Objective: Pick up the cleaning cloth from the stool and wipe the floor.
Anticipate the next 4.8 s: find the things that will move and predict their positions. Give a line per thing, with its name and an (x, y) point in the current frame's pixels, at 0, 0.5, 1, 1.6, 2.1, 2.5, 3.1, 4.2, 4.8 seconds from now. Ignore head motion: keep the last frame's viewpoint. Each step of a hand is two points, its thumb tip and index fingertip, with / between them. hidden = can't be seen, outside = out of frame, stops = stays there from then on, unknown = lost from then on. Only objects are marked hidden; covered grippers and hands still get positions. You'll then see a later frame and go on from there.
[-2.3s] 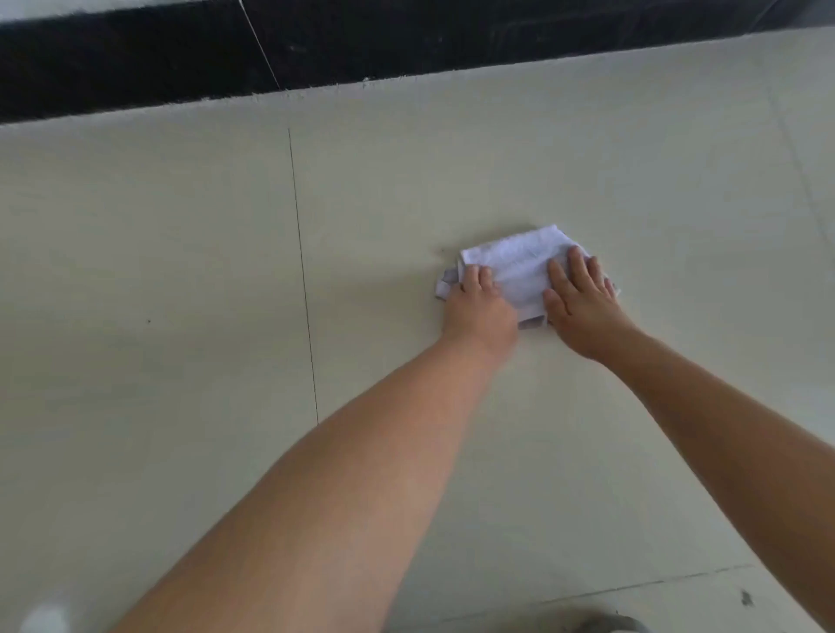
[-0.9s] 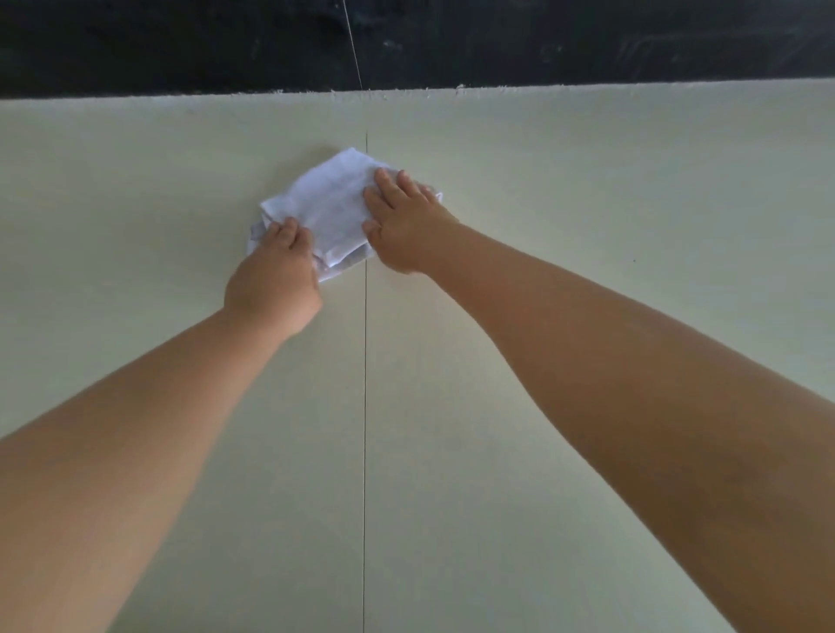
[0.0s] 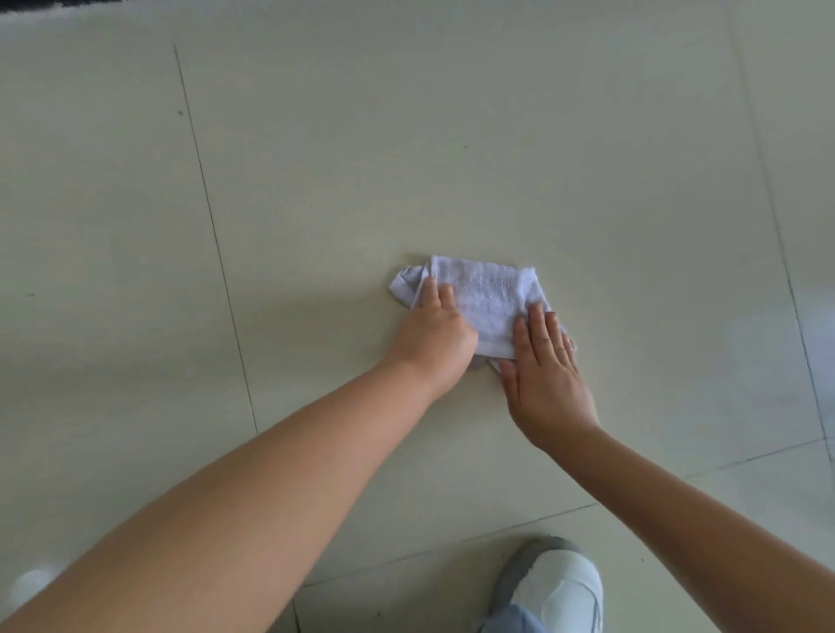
white cleaning cloth: (483, 308) (486, 308) (488, 307) (571, 357) (601, 362) (596, 359) (605, 177) (588, 139) (451, 98)
left hand: (463, 331)/(442, 308) (437, 315)/(443, 286) (431, 324)/(439, 287) (519, 350)/(549, 326) (548, 364)/(549, 337) (548, 360)/(567, 325) (564, 202)/(571, 160) (557, 161)/(549, 124) (419, 150)/(413, 123)
right hand: (495, 357)/(517, 316) (507, 356)/(520, 307) (521, 359)/(520, 306) (598, 449)/(621, 379) (656, 419)/(633, 371) (621, 418)/(628, 364) (631, 196)/(644, 162) (621, 162)/(623, 128) (481, 93)/(479, 62)

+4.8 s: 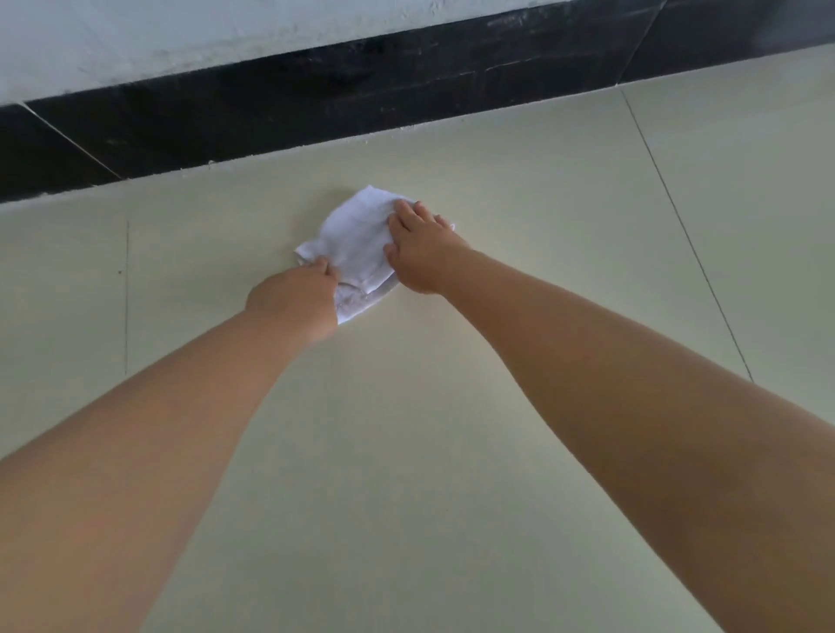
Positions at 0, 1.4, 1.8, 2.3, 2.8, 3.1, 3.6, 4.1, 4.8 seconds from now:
white cleaning cloth: (361, 245) (542, 610) (601, 439) (482, 589) (693, 532) (707, 547) (693, 539) (767, 430) (771, 537)
left hand: (323, 297)/(329, 268) outside (552, 479)/(556, 420) outside/(394, 627) (645, 525)/(661, 477) (631, 550)/(669, 491) (646, 545)/(664, 491) (731, 451)/(719, 395) outside/(638, 574)
right hand: (388, 241)/(395, 210) outside/(601, 586) (631, 470)/(647, 408) outside/(523, 585) (717, 606)/(746, 536) (759, 628)/(759, 555) (709, 608)/(729, 530) (789, 476)/(798, 414) outside/(781, 496)

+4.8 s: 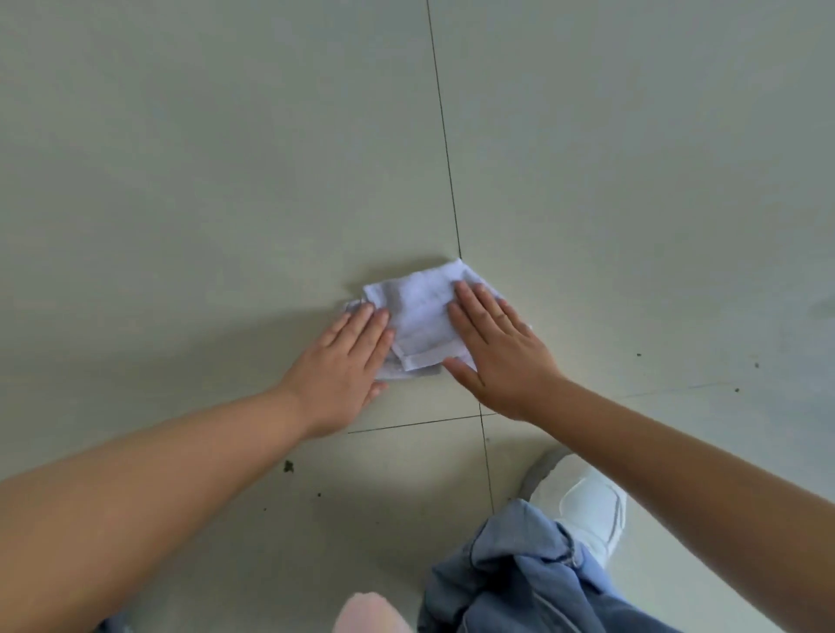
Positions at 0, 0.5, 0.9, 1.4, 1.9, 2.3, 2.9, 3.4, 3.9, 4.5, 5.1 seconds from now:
white cleaning cloth: (421, 317) (460, 174) (441, 340) (519, 153) (383, 142) outside (346, 89) (499, 36) outside (412, 97) (499, 278)
left hand: (364, 387)/(343, 351) (438, 221)/(427, 171) (388, 392)/(365, 369) (495, 190)/(489, 136) (353, 212)/(320, 208) (438, 20)/(440, 21) (320, 147)/(299, 161) (471, 71)/(462, 26) (322, 15)/outside (399, 117)/(390, 106) (430, 339)/(421, 321)
right hand: (445, 361)/(448, 290) (475, 195)/(492, 146) (462, 361)/(480, 352) (532, 169)/(553, 122) (393, 158)/(412, 109) (473, 11)/outside (364, 111)/(372, 71) (518, 41)/(538, 5) outside (443, 96)/(450, 66) (518, 326)/(533, 264)

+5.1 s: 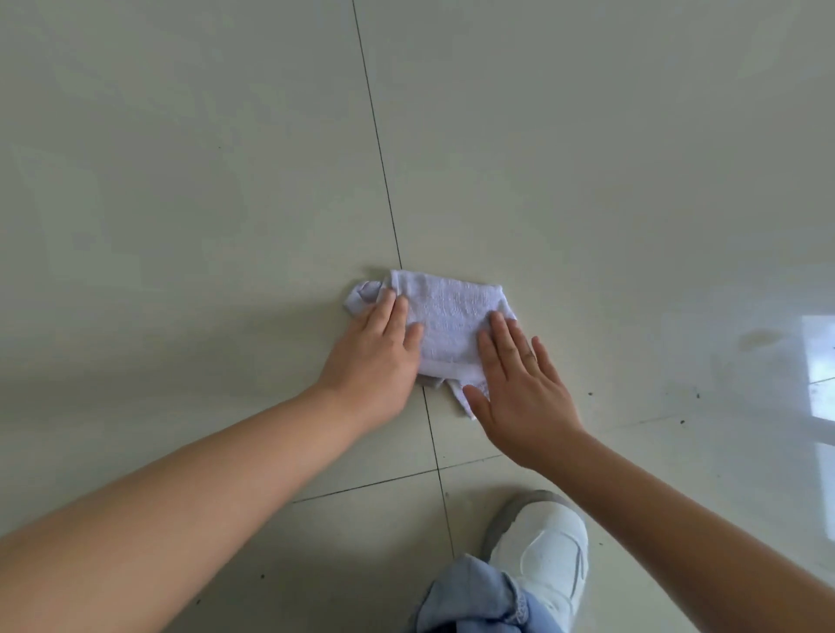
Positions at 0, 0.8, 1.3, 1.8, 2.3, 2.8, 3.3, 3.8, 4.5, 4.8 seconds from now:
white cleaning cloth: (447, 326) (445, 282) (446, 280) (451, 301) (586, 308) (628, 300) (726, 267) (523, 200) (547, 9) (484, 62)
left hand: (379, 391)/(369, 371) (399, 324)/(416, 297) (422, 300)/(433, 275) (420, 321)/(425, 297) (527, 317)/(542, 293) (617, 312)/(629, 273) (732, 282)/(718, 240) (500, 240)/(484, 225) (558, 14)/(531, 2) (448, 119)/(441, 94)
right hand: (467, 384)/(482, 310) (470, 315)/(482, 264) (467, 314)/(477, 274) (475, 353)/(483, 296) (635, 361)/(628, 305) (664, 339)/(670, 287) (777, 300)/(772, 251) (563, 232)/(544, 194) (585, 23)/outside (525, 83)/(521, 52)

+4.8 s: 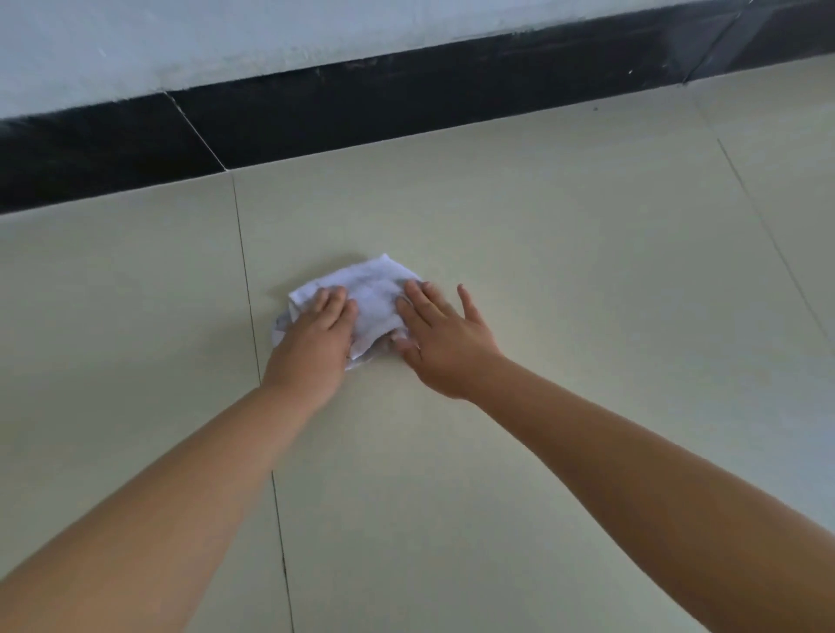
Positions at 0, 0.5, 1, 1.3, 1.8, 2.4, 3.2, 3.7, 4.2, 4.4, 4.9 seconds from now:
white cleaning cloth: (364, 303) (584, 290) (460, 218) (462, 223) (679, 238) (745, 452) outside hidden hidden hidden hidden
left hand: (337, 352)/(336, 323) (573, 306)/(572, 267) (456, 241)/(446, 206) (456, 251)/(448, 218) (676, 273)/(672, 242) (718, 493)/(703, 488) outside unknown
right hand: (392, 330)/(398, 290) (637, 292)/(618, 280) (488, 204)/(490, 183) (501, 207)/(492, 187) (725, 233)/(711, 208) (782, 490)/(764, 473) outside unknown

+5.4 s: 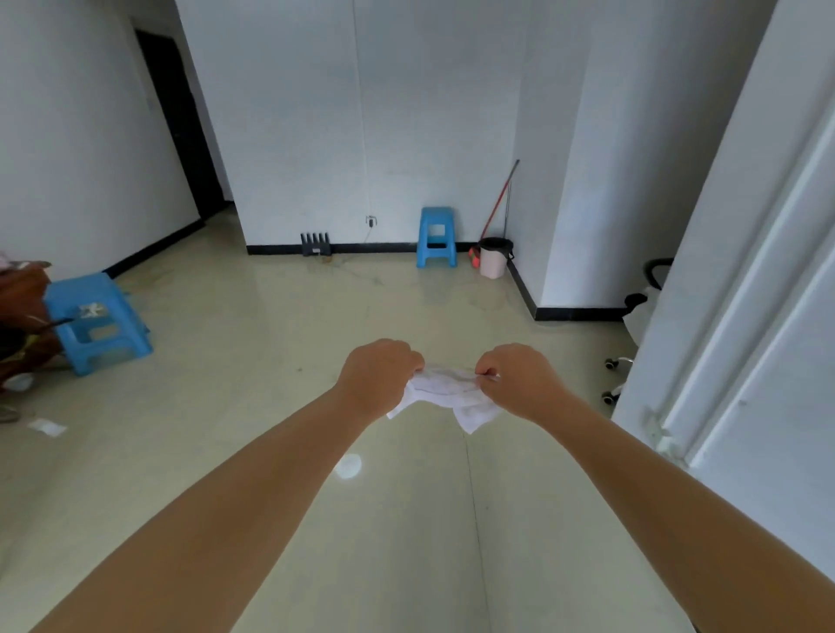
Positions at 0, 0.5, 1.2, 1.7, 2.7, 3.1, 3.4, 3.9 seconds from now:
white cleaning cloth: (446, 394) (418, 239) (433, 177) (431, 162) (431, 158) (430, 168) (434, 182) (435, 206)
left hand: (401, 358)/(416, 358) (394, 220)/(397, 227) (420, 165)/(424, 170) (421, 153)/(425, 155) (424, 153)/(425, 156) (425, 165)/(426, 168) (428, 180)/(430, 183) (430, 205)/(431, 207)
right hand: (484, 369)/(473, 376) (439, 220)/(433, 229) (444, 167)/(444, 171) (438, 156)/(438, 159) (436, 151)/(436, 154) (435, 163)/(435, 166) (438, 178)/(438, 181) (439, 205)/(439, 208)

